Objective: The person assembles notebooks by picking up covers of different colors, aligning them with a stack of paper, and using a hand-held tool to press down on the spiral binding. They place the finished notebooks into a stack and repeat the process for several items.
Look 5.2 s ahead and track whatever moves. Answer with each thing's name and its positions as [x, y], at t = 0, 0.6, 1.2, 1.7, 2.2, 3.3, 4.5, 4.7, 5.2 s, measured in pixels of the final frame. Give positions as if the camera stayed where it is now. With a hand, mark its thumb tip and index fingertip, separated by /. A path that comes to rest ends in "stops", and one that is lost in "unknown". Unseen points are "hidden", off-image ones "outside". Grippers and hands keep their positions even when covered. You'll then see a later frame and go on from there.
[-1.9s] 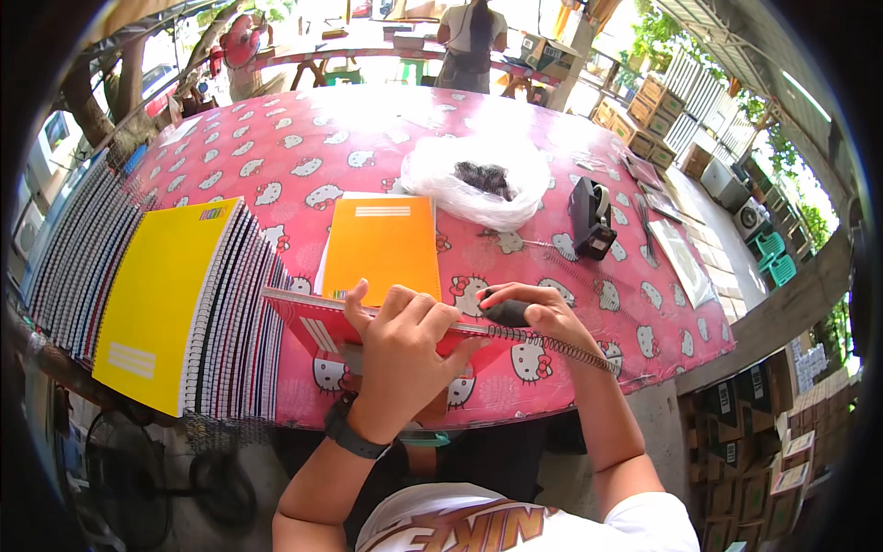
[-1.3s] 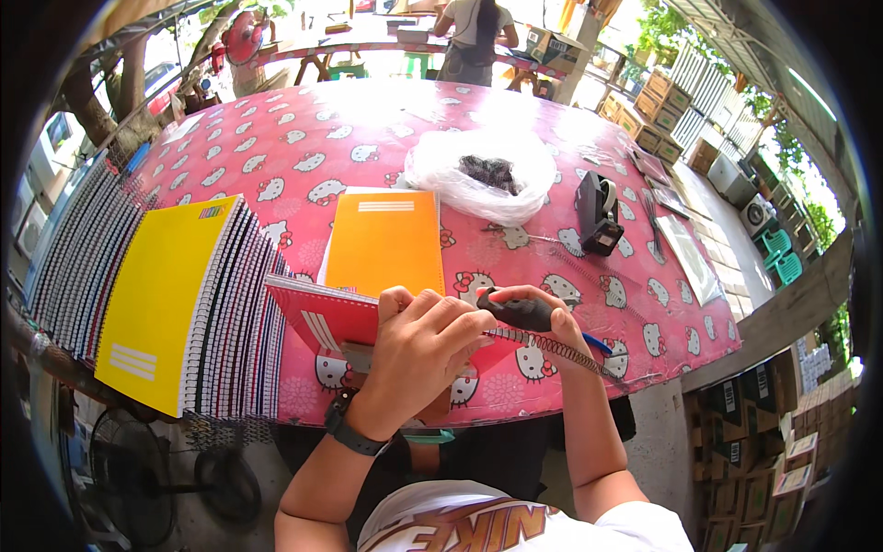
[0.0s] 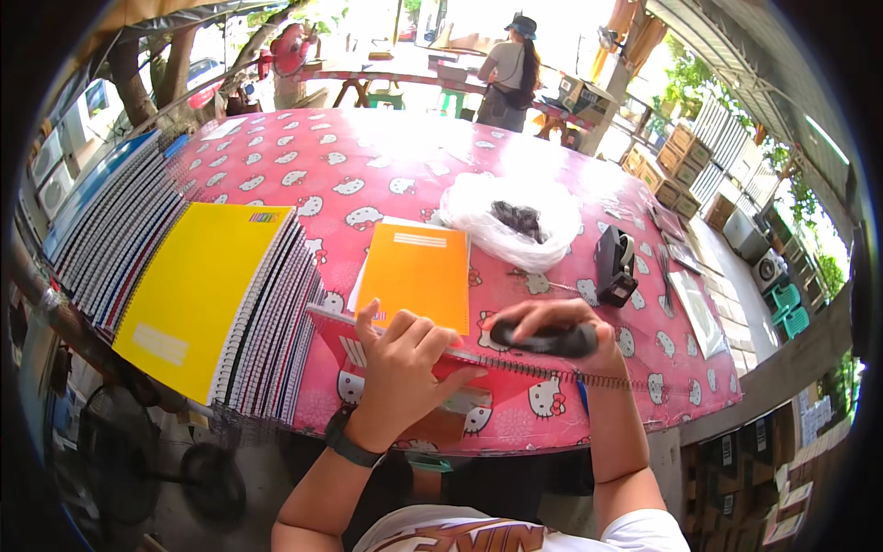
red spiral notebook: [448, 370] [420, 360] [437, 359] [428, 356] [421, 360] [476, 377] [537, 289] [374, 142] [202, 295]
black hand-held binding tool: [544, 338] [490, 326] [510, 318] [477, 318] [423, 309] [532, 317] stops
left hand: [478, 373]/[456, 341] [404, 338]/[291, 284] [392, 328]/[359, 285] [390, 327]/[355, 282] [366, 321]/[350, 288] [439, 337]/[437, 305] [400, 347]/[278, 297] [283, 390]/[210, 321] [117, 332]/[113, 322]
right hand: [525, 346]/[505, 339] [492, 330]/[480, 312] [493, 325]/[461, 320] [454, 314]/[436, 311] [419, 297]/[413, 296] [532, 337]/[534, 291] [752, 227]/[752, 206] [640, 85]/[639, 58] [291, 196]/[290, 198]

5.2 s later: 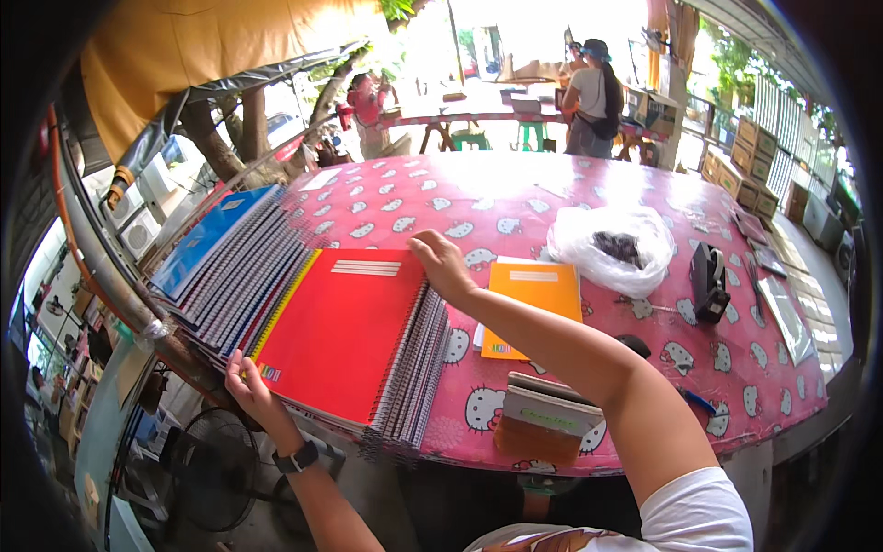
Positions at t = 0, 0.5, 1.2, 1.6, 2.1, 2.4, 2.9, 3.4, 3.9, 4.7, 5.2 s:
red spiral notebook: [341, 331] [339, 313] stops
orange notebook: [533, 301] [533, 301] [541, 300] [541, 297] [556, 301] [557, 300] [572, 294] stops
left hand: [245, 362]/[239, 353] [236, 404]/[217, 384] [477, 483]/[481, 456] [483, 373]/[477, 360] [543, 359]/[545, 335] [547, 359]/[543, 339] [535, 340]/[532, 333] [524, 334]/[522, 326] [533, 336]/[536, 319] [535, 342]/[533, 330] [535, 340]/[530, 331]
right hand: [419, 242]/[417, 244] [473, 304]/[474, 291] [510, 342]/[509, 337] [513, 337]/[511, 333] [583, 337]/[587, 328] [577, 340]/[577, 326] [572, 348]/[575, 330] [565, 328]/[560, 322] [557, 330]/[566, 321] [546, 340]/[559, 331] [548, 342]/[560, 332]

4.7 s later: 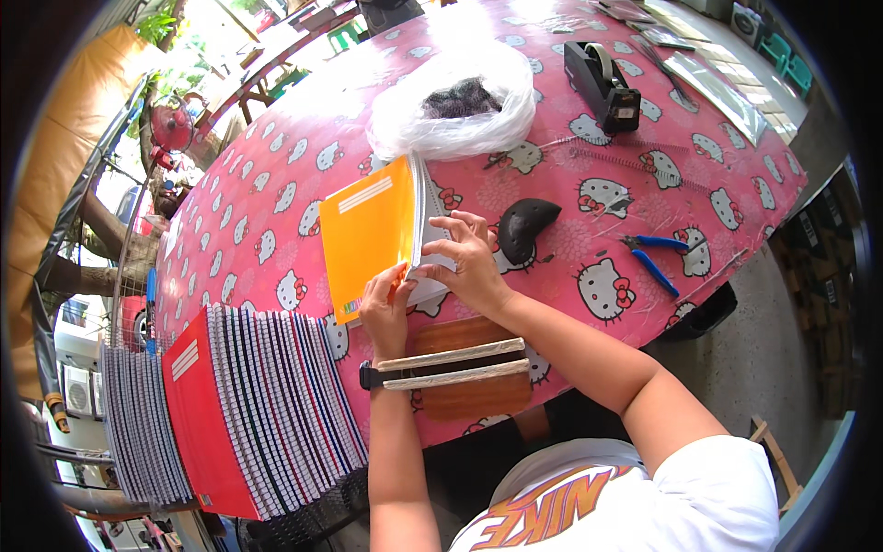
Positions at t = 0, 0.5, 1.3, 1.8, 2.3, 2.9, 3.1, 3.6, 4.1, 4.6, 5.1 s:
orange notebook: [371, 235] [371, 234] [370, 234] [365, 233] [290, 222] [452, 357] [459, 406] [443, 307] [438, 365] [437, 353] [447, 359]
left hand: [410, 279]/[400, 267] [407, 278]/[399, 269] [410, 277]/[401, 270] [387, 275]/[381, 274] [276, 260]/[283, 243] [281, 373]/[276, 336] [280, 439]/[292, 380] [281, 366]/[278, 342] [298, 413]/[283, 362] [288, 374]/[305, 364] [282, 377]/[295, 352]
right hand: [417, 274]/[427, 253] [420, 275]/[429, 251] [424, 273]/[425, 248] [440, 261]/[439, 240] [360, 270]/[349, 211] [579, 329]/[570, 315] [563, 358]/[554, 332] [558, 334]/[551, 318] [536, 369]/[549, 284] [536, 324]/[527, 318] [526, 359]/[535, 293]

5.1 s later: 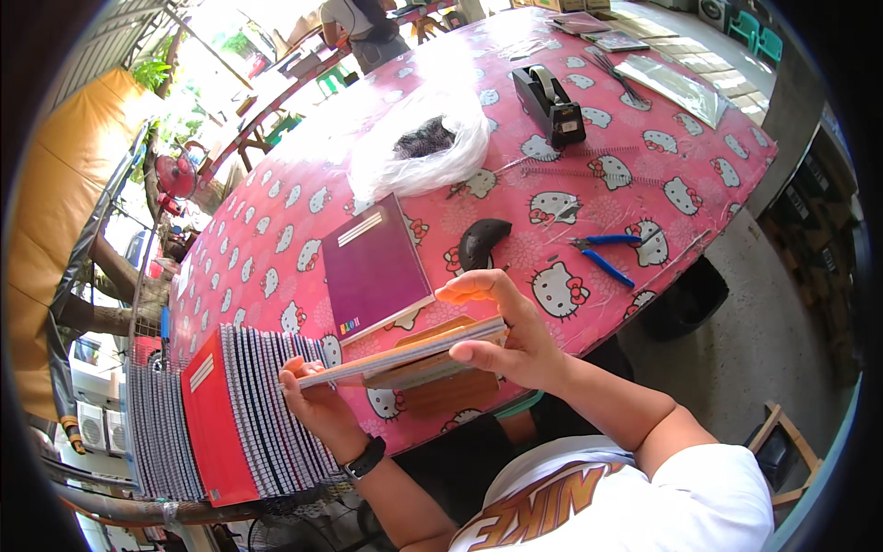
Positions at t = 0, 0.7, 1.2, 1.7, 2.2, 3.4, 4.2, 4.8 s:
black hand-held binding tool: [481, 241] [481, 241] [481, 241] [481, 241] [481, 241] [481, 241] [531, 257] [515, 265]
orange notebook: [403, 353] [397, 355] [374, 358] [387, 360] [384, 365] [378, 368] [368, 363] [371, 361]
black spiral coil: [586, 174] hidden hidden [600, 156] [541, 266] [541, 313] hidden hidden
left hand: [280, 379]/[292, 360] [314, 370]/[305, 364] [304, 386]/[291, 369] [444, 344]/[453, 322] [488, 328]/[462, 304] [503, 333]/[485, 319] [511, 320]/[495, 315] [510, 326]/[488, 320]
right hand: [451, 342]/[455, 290] [470, 307]/[475, 298] [471, 298]/[479, 294] [553, 176]/[557, 170] [547, 269]/[523, 254] [540, 295]/[497, 279] [526, 278]/[516, 245] [531, 270]/[511, 255]

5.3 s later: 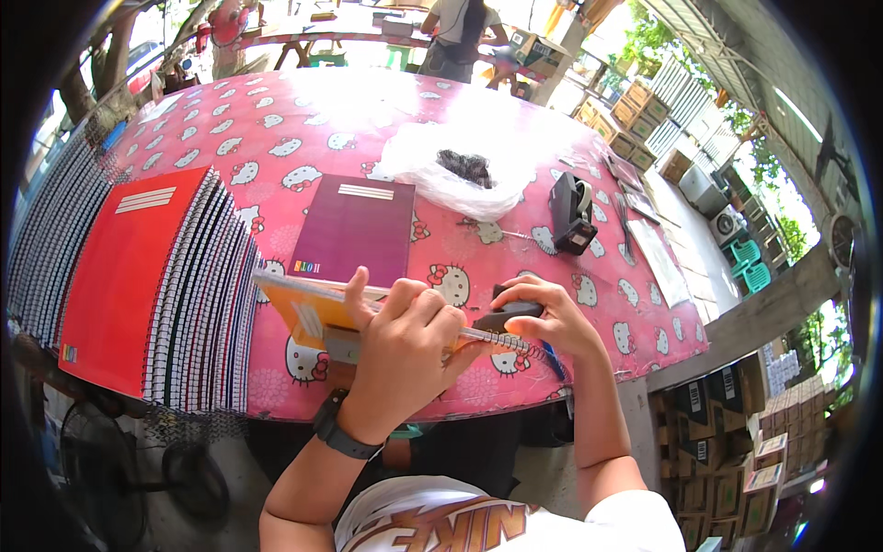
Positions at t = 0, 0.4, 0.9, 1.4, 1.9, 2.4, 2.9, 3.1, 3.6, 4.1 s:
black hand-held binding tool: [508, 313] [512, 321] [469, 291] [448, 274] [439, 261] [408, 250] [380, 243] [355, 242] [394, 237] hidden
orange notebook: [345, 315] [331, 317] [398, 332] [395, 334] [397, 318] [381, 322] [381, 324] [380, 323] [376, 316] [436, 337]
black spiral coil: [517, 345] [503, 340] [470, 322] [488, 323] [441, 312] [409, 311] [383, 310] [368, 310] [388, 301] [421, 291]
left hand: [487, 343]/[454, 333] [460, 333]/[431, 317] [441, 327]/[416, 295] [425, 313]/[381, 233] [331, 284]/[314, 269] [317, 274]/[311, 274] [285, 262]/[305, 288] [272, 258]/[300, 290] [282, 272]/[307, 279] [412, 307]/[398, 282]
right hand: [539, 325]/[511, 313] [540, 318]/[499, 298] [489, 288]/[471, 280] [453, 283]/[447, 266] [450, 272]/[425, 260] [403, 276]/[390, 253] [367, 263]/[359, 243] [355, 254]/[344, 239] [393, 254]/[390, 223] [432, 315]/[436, 266]

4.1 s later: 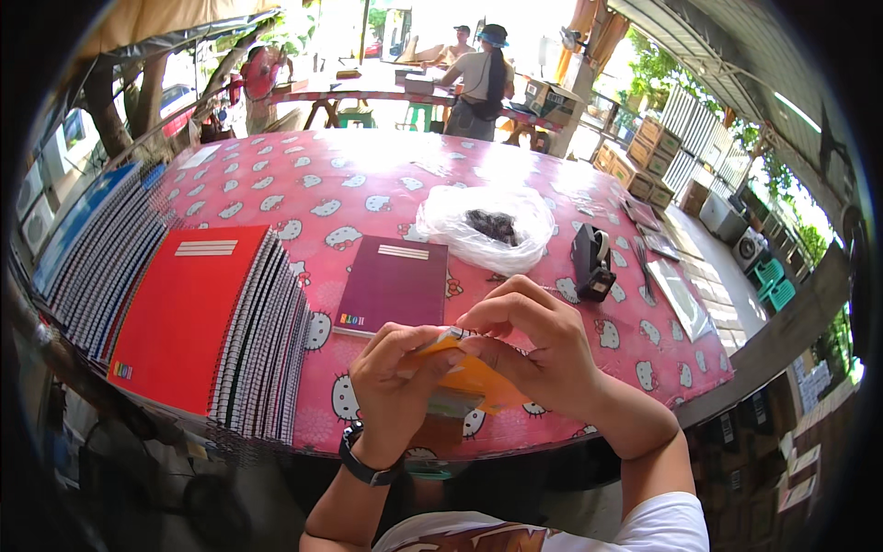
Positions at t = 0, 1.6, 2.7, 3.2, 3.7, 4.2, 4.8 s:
orange notebook: [469, 373] [470, 403] [187, 312] [181, 306] [186, 309] stops
purple notebook: [393, 286] [393, 286] [393, 286] [387, 302] [384, 305] [428, 251] [419, 313]
black spiral coil: [458, 335] [465, 376] [233, 312] stops
left hand: [448, 352]/[437, 332] [472, 372]/[458, 357] [147, 385]/[143, 364] [163, 413]/[172, 389] [225, 424]/[198, 385] [335, 374]/[310, 325] [372, 296]/[344, 298]
right hand: [466, 355]/[468, 318] [473, 377]/[482, 357] [432, 274]/[435, 264] [430, 276]/[445, 265] [435, 272]/[444, 258] [454, 187]/[458, 178] [459, 272]/[469, 268]

